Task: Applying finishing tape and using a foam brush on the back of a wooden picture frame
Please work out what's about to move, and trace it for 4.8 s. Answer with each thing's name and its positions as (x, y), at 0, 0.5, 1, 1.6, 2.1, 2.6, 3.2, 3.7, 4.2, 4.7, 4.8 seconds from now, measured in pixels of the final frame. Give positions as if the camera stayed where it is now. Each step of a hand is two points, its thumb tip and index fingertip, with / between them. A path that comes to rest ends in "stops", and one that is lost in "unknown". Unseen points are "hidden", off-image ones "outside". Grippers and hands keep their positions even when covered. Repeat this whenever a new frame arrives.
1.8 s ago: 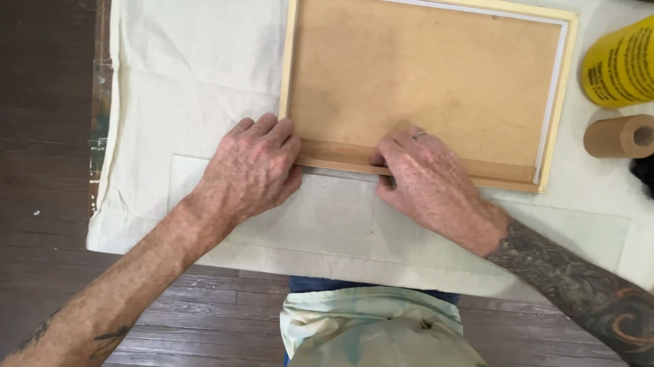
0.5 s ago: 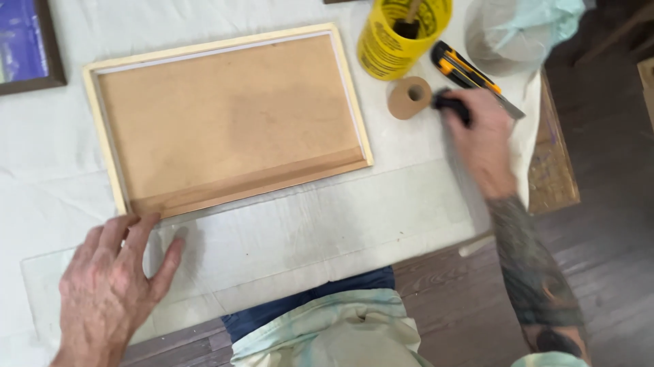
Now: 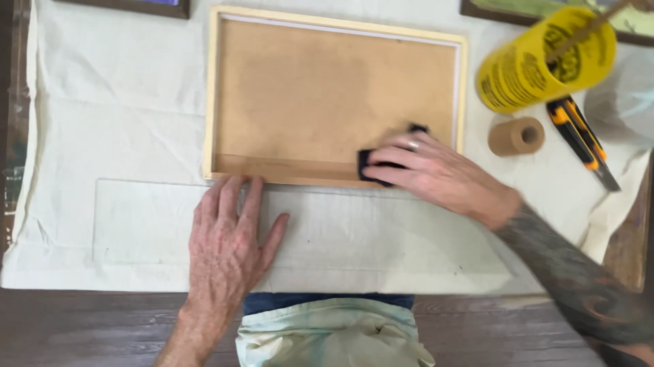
crumpled black cloth: (382, 164) (249, 145) (169, 144) (271, 173) (452, 183) (457, 180) (442, 179) (441, 183) (424, 160) (445, 185) (443, 187)
left hand: (284, 213)/(258, 177) (282, 209)/(251, 177) (293, 217)/(253, 174) (290, 219)/(260, 183) (291, 219)/(261, 186) (368, 199)/(352, 157) (408, 195)/(400, 128) stops
right hand: (404, 173)/(371, 169) (293, 164)/(275, 161) (206, 158)/(200, 153) (271, 176)/(281, 178) (453, 180)/(437, 186) (453, 195)/(433, 182) (440, 171)/(438, 180) (438, 173)/(418, 172) (445, 156)/(402, 165) (459, 181)/(432, 183) (451, 176)/(434, 186)

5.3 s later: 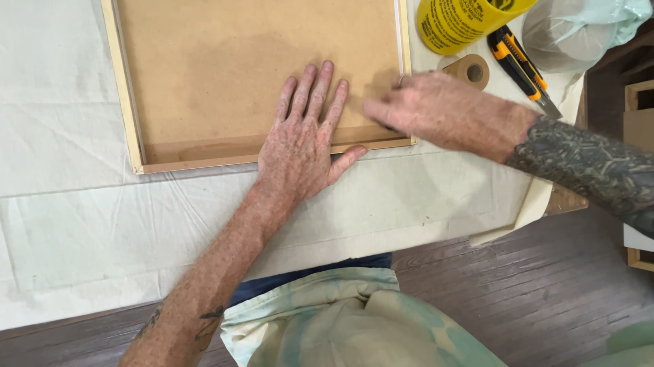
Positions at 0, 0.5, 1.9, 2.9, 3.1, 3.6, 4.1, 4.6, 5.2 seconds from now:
light wooden picture frame: (263, 66) (263, 66) (263, 66) (263, 66) (263, 66) (263, 66) (288, 67) outside (278, 63)
crumpled black cloth: (390, 124) (395, 131) (260, 161) (367, 149) (420, 140) (539, 146) stops
left hand: (369, 150)/(346, 79) (369, 150)/(345, 79) (165, 61)/(133, 7) (144, 59)/outside (154, 63)/outside (271, 199)/(282, 183) (320, 163)/(315, 160) unknown
right hand: (403, 111)/(367, 105) (398, 108)/(369, 107) (244, 164)/(240, 149) (352, 154)/(349, 142) (419, 149)/(411, 136) (434, 92)/(452, 54) outside (406, 218)/(420, 121) (345, 181)/(323, 154)

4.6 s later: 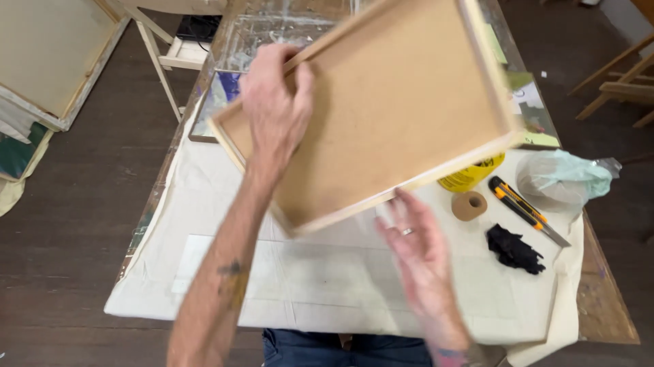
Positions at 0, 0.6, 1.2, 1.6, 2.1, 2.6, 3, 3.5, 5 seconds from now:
light wooden picture frame: (373, 112) (346, 187) (343, 195) (347, 188) stops
crumpled black cloth: (514, 250) (514, 250) (512, 242) (503, 243) (328, 170) (278, 148) (274, 152) (272, 149) (279, 136)
left hand: (301, 70)/(299, 63) (338, 142)/(338, 141) (407, 166)/(413, 161) (390, 173)/(401, 173) (285, 238)/(266, 178) (282, 236)/(263, 182) (282, 238)/(263, 183) (280, 238)/(264, 183) (272, 171)/(267, 157)
right hand: (394, 234)/(403, 195) (375, 244)/(364, 231) (506, 252)/(524, 233) (498, 254)/(502, 227) (329, 177)/(316, 164) (279, 151)/(273, 143) (279, 158)/(272, 144) (275, 153)/(273, 143) (277, 141)/(279, 131)

